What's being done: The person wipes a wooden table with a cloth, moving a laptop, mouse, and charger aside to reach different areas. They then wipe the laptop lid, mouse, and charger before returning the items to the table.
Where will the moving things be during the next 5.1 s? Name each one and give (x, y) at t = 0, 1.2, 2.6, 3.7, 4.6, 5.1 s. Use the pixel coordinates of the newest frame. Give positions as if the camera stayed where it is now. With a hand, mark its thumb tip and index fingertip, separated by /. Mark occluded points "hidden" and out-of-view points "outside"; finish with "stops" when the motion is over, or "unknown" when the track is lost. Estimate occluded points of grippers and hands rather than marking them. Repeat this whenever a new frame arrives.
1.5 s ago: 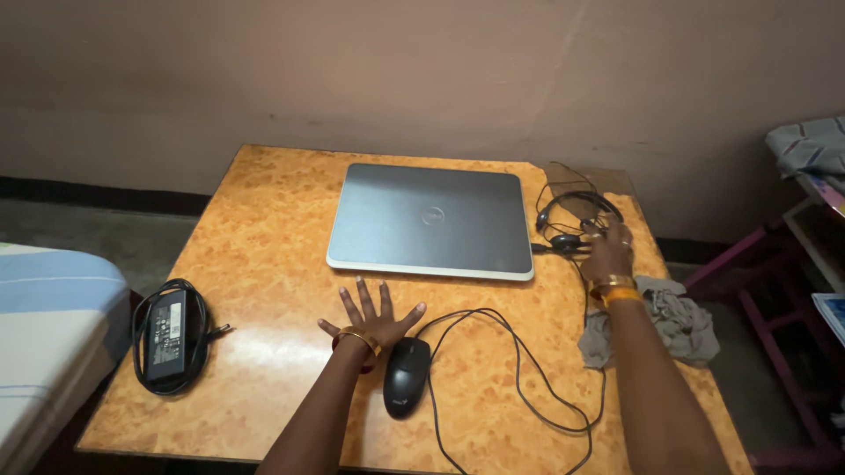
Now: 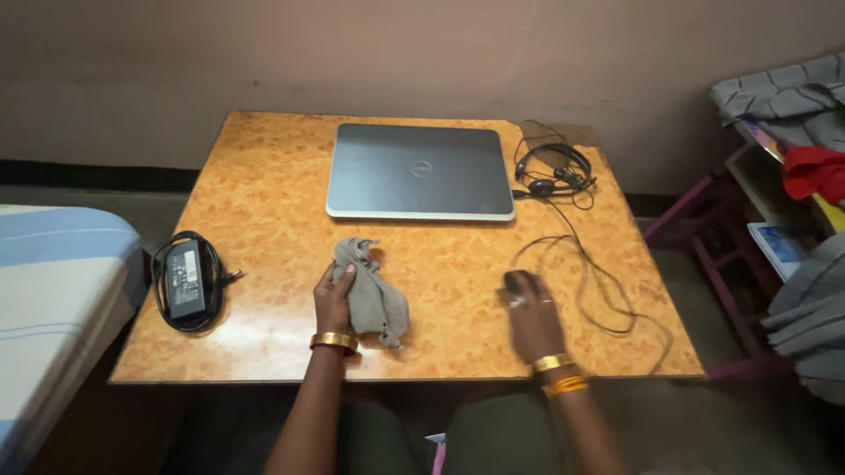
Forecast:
grey cloth: (371, 296) (435, 294) (422, 302) (458, 289) (387, 262) (358, 267)
black wired mouse: (519, 290) (587, 283) stops
black laptop charger with cable: (186, 280) (192, 258) (415, 291) (398, 271) (305, 249) (302, 248)
left hand: (354, 267)/(355, 255) (232, 271)/(166, 254) (418, 314)/(396, 285) (402, 292)/(369, 276) (318, 262)/(283, 267) (315, 263)/(274, 258)
right hand: (517, 314)/(505, 289) (429, 294)/(426, 264) (423, 311)/(406, 281) (451, 302)/(457, 280) (375, 262)/(378, 248) (359, 290)/(348, 266)

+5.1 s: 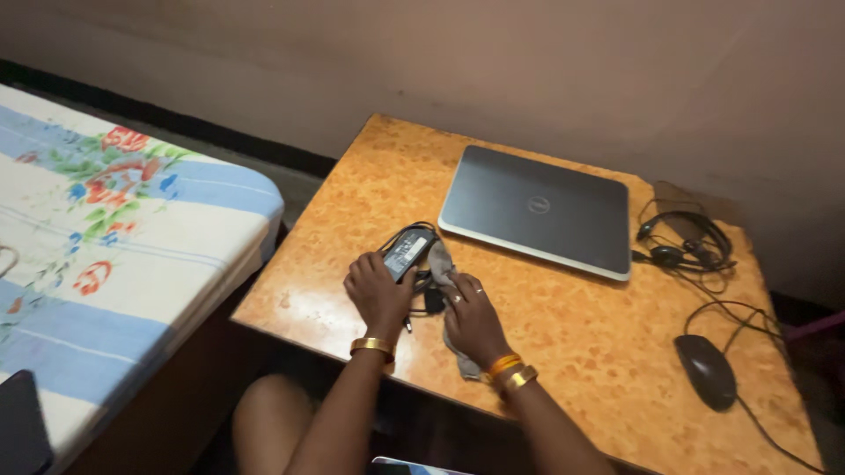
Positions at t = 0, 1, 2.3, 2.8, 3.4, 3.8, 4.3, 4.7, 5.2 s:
grey cloth: (446, 284) (426, 286) (448, 298) (490, 287) (549, 312) (496, 273) (545, 306) (534, 326) (512, 309)
left hand: (414, 270)/(380, 257) (412, 269)/(379, 254) (416, 310)/(423, 288) stops
right hand: (449, 307)/(445, 282) (431, 310)/(430, 293) (452, 319)/(455, 296) (471, 301)/(490, 277) (557, 292)/(580, 278) (488, 293)/(499, 271) (538, 302)/(554, 285) (518, 352)/(530, 333) (497, 328)/(497, 304)

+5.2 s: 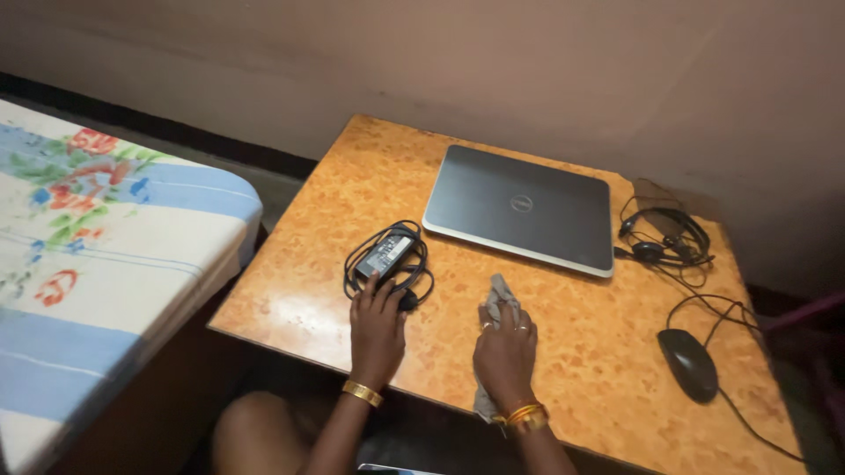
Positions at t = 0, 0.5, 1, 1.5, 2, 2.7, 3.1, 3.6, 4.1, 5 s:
grey cloth: (496, 306) (483, 301) (490, 281) (495, 291) (498, 309) (484, 319) (467, 343) (523, 305) (450, 304) (477, 311)
black laptop charger with cable: (385, 256) (383, 257) (383, 262) (393, 263) (396, 264) stops
left hand: (404, 312)/(402, 289) (405, 315)/(403, 292) (415, 321)/(405, 296) (437, 311)/(432, 313) (422, 332)/(417, 307) (422, 328)/(425, 314) (421, 318)/(418, 311) (450, 341)/(440, 316) (438, 327)/(431, 329) (436, 321)/(432, 319)
right hand: (482, 326)/(482, 302) (487, 335)/(477, 304) (478, 313)/(482, 279) (492, 317)/(491, 287) (504, 313)/(505, 284) (493, 316)/(493, 292) (477, 323)/(474, 314) (503, 301)/(521, 293) (461, 325)/(461, 305) (496, 343)/(477, 313)

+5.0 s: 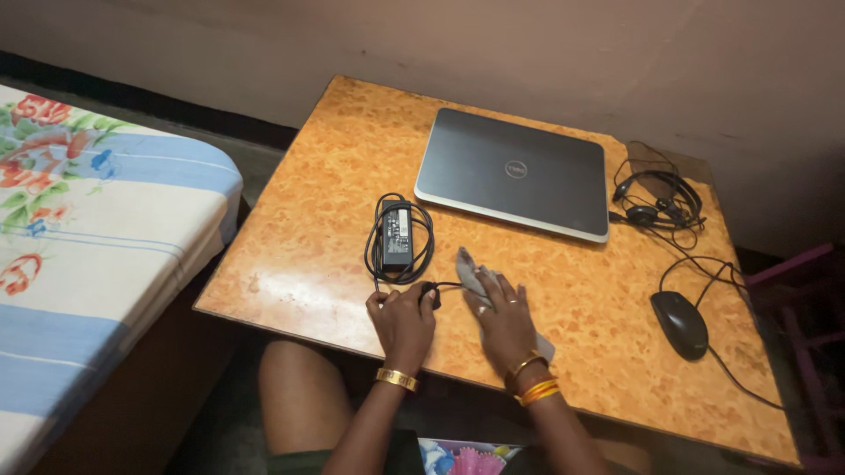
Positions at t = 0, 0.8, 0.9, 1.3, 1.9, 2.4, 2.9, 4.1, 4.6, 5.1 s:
grey cloth: (474, 281) (492, 294) (504, 311) (486, 291) (519, 332) (520, 345) (542, 363) (562, 347) (572, 364) (559, 350)
left hand: (433, 292)/(428, 290) (433, 292)/(430, 293) (432, 291)/(430, 292) (433, 290)/(429, 289) (434, 291)/(430, 288) (466, 311)/(480, 294) (465, 309)/(462, 310) (493, 319)/(488, 295) (493, 312)/(475, 314) (486, 307)/(475, 306)
right hand: (493, 313)/(473, 284) (504, 337)/(494, 295) (515, 346)/(507, 307) (497, 325)/(493, 291) (550, 349)/(520, 321) (547, 339)/(528, 324) (496, 340)/(496, 300) (506, 326)/(509, 289) (519, 328)/(522, 300) (500, 327)/(503, 295)

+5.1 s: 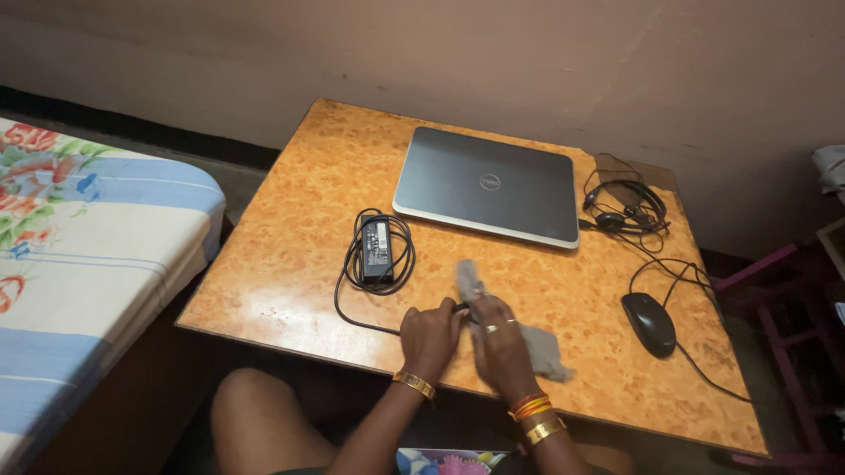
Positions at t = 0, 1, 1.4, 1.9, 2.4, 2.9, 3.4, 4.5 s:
grey cloth: (533, 348) (543, 353) (541, 352) (543, 358) (548, 363) (545, 357) (543, 351) (546, 358)
right hand: (478, 329)/(479, 298) (484, 327)/(475, 301) (480, 329)/(472, 302) (489, 326)/(483, 301) (494, 319)/(492, 298) (488, 324)/(479, 300) stops

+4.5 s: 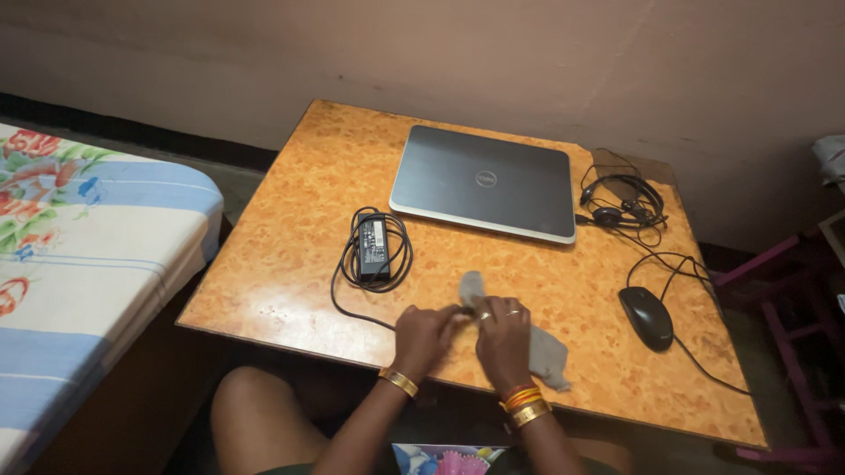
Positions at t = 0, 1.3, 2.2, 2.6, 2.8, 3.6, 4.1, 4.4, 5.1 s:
grey cloth: (543, 354) (538, 348) (541, 347) (549, 352) (548, 346) (534, 346) (546, 339) (539, 327) (523, 289)
left hand: (458, 316)/(457, 308) (460, 320)/(456, 314) (450, 308)/(445, 301) (462, 310)/(455, 305) (467, 312)/(462, 310) (459, 305)/(449, 310) (468, 294)/(456, 302) (467, 280)/(461, 285) (463, 242)/(456, 250)
right hand: (482, 322)/(474, 299) (477, 322)/(469, 300) (481, 320)/(474, 293) (488, 319)/(482, 292) (484, 323)/(473, 295) (468, 318)/(465, 293) (478, 307)/(475, 280) (475, 290)/(474, 264) (466, 260)/(467, 234)

